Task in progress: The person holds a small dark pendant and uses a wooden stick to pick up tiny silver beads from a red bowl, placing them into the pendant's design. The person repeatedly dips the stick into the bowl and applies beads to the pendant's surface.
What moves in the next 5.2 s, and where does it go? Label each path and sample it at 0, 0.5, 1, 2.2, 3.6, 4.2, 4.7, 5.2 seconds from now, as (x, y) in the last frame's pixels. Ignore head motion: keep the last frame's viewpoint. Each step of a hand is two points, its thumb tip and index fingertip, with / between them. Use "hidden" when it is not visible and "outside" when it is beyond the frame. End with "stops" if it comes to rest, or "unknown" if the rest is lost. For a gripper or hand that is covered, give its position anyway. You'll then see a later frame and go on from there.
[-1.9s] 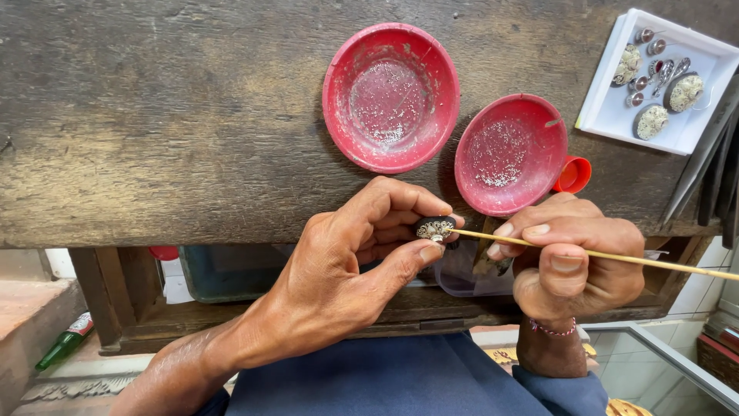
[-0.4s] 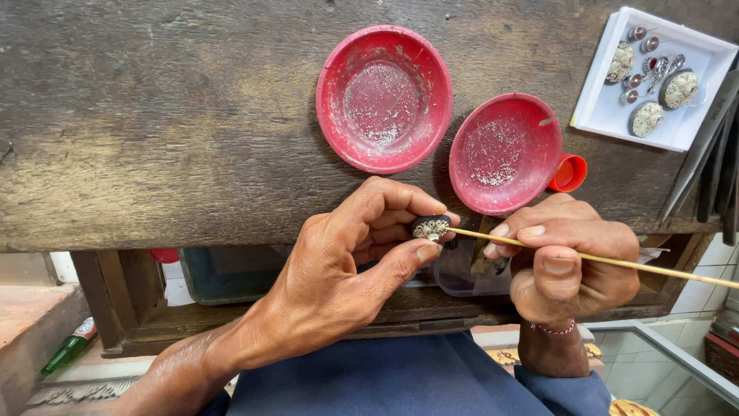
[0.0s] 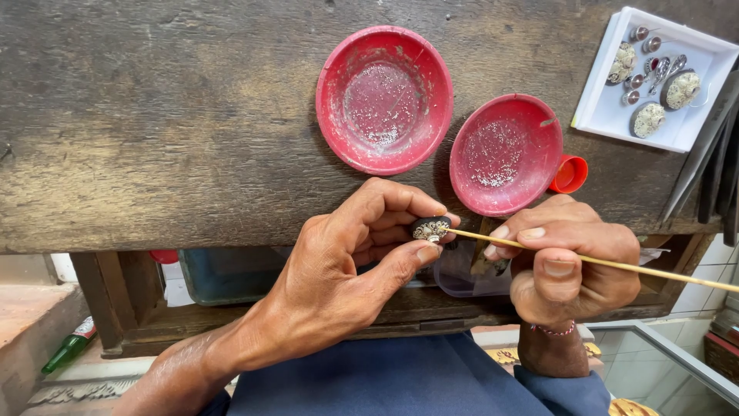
left hand: (432, 254)/(436, 216) (432, 253)/(436, 215) (433, 253)/(438, 217) (437, 260)/(448, 227) (435, 255)/(441, 219) stops
right hand: (557, 248)/(535, 234) (559, 251)/(537, 236) (567, 249)/(546, 235) (575, 241)/(553, 231) (564, 250)/(543, 237) (565, 250)/(540, 234) (572, 260)/(541, 237) (565, 258)/(541, 240)

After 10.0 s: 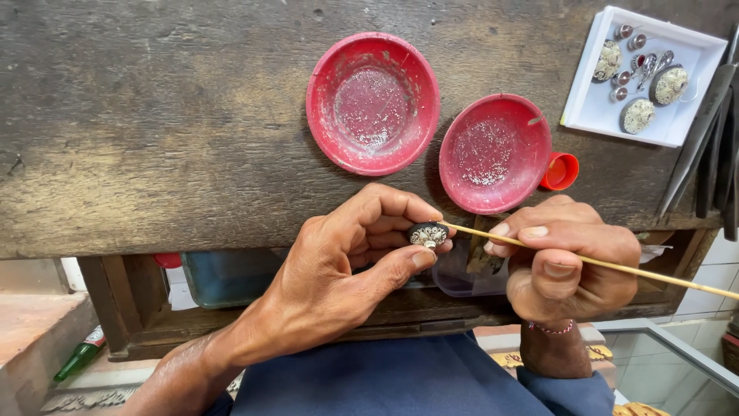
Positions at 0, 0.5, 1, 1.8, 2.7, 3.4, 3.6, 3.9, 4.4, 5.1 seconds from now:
long thin wooden stick: (595, 261) (599, 263) (631, 238) (615, 230) stops
right hand: (561, 254)/(536, 236) (557, 243)/(542, 233) (598, 212)/(588, 208) (578, 206)/(558, 202) (578, 203)/(562, 201) (573, 206)/(559, 201) (578, 206)/(565, 202) (588, 205)/(578, 202) (575, 202)/(559, 200) (577, 200)/(562, 198)

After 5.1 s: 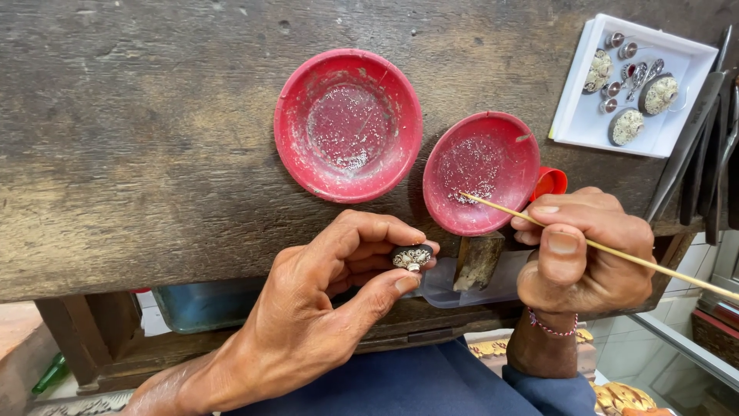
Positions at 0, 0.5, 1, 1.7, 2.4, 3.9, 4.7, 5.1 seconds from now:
long thin wooden stick: (605, 248) (607, 250) (582, 278) (584, 275) (585, 273) (580, 275) stops
right hand: (566, 222)/(551, 217) (570, 224)/(555, 218) (560, 266)/(543, 255) (543, 264)/(521, 249) stops

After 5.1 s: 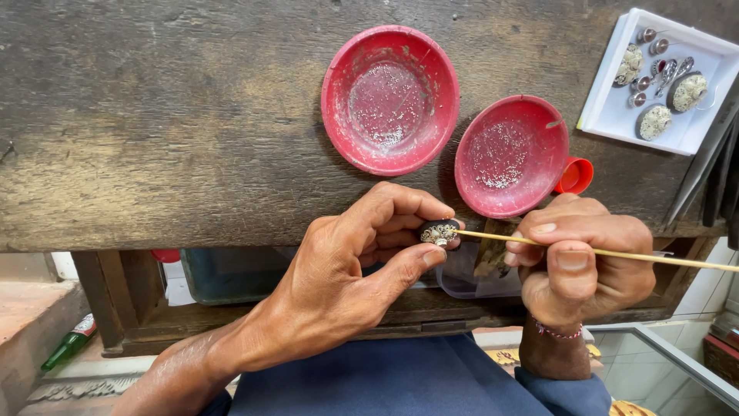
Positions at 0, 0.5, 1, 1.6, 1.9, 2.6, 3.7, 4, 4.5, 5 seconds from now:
long thin wooden stick: (605, 253) (612, 280) (616, 278) (609, 276) (606, 275) (603, 272) (630, 277) (627, 287) (624, 295) (611, 300)
right hand: (571, 240)/(547, 233) (571, 261)/(547, 241) (566, 254)/(540, 244) (554, 254)/(530, 244) (553, 253)/(529, 242) (555, 252)/(531, 241) (572, 239)/(555, 220) (567, 240)/(553, 228) (570, 254)/(552, 243) (558, 273)/(540, 261)

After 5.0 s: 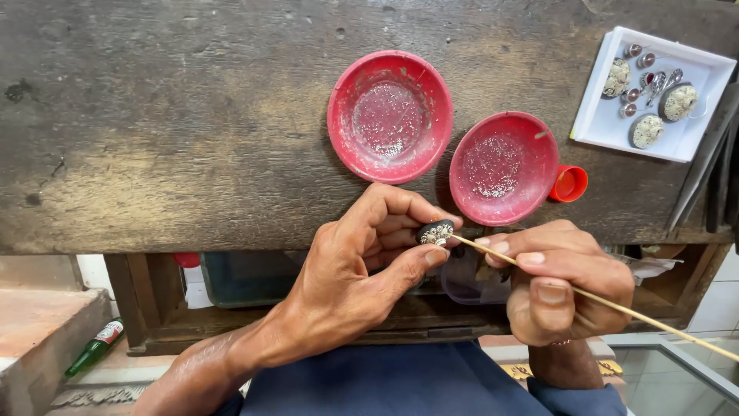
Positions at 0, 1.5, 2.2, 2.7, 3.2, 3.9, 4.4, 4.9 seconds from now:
long thin wooden stick: (600, 299) (597, 298) (594, 296) (594, 297) (594, 296) (677, 264) (719, 248) (715, 246)
right hand: (549, 274)/(533, 263) (545, 270)/(525, 260) (544, 268)/(521, 259) (543, 269)/(518, 260) (544, 269)/(523, 258) (654, 245)/(663, 221) (692, 215)/(653, 215) (662, 205)/(634, 205)

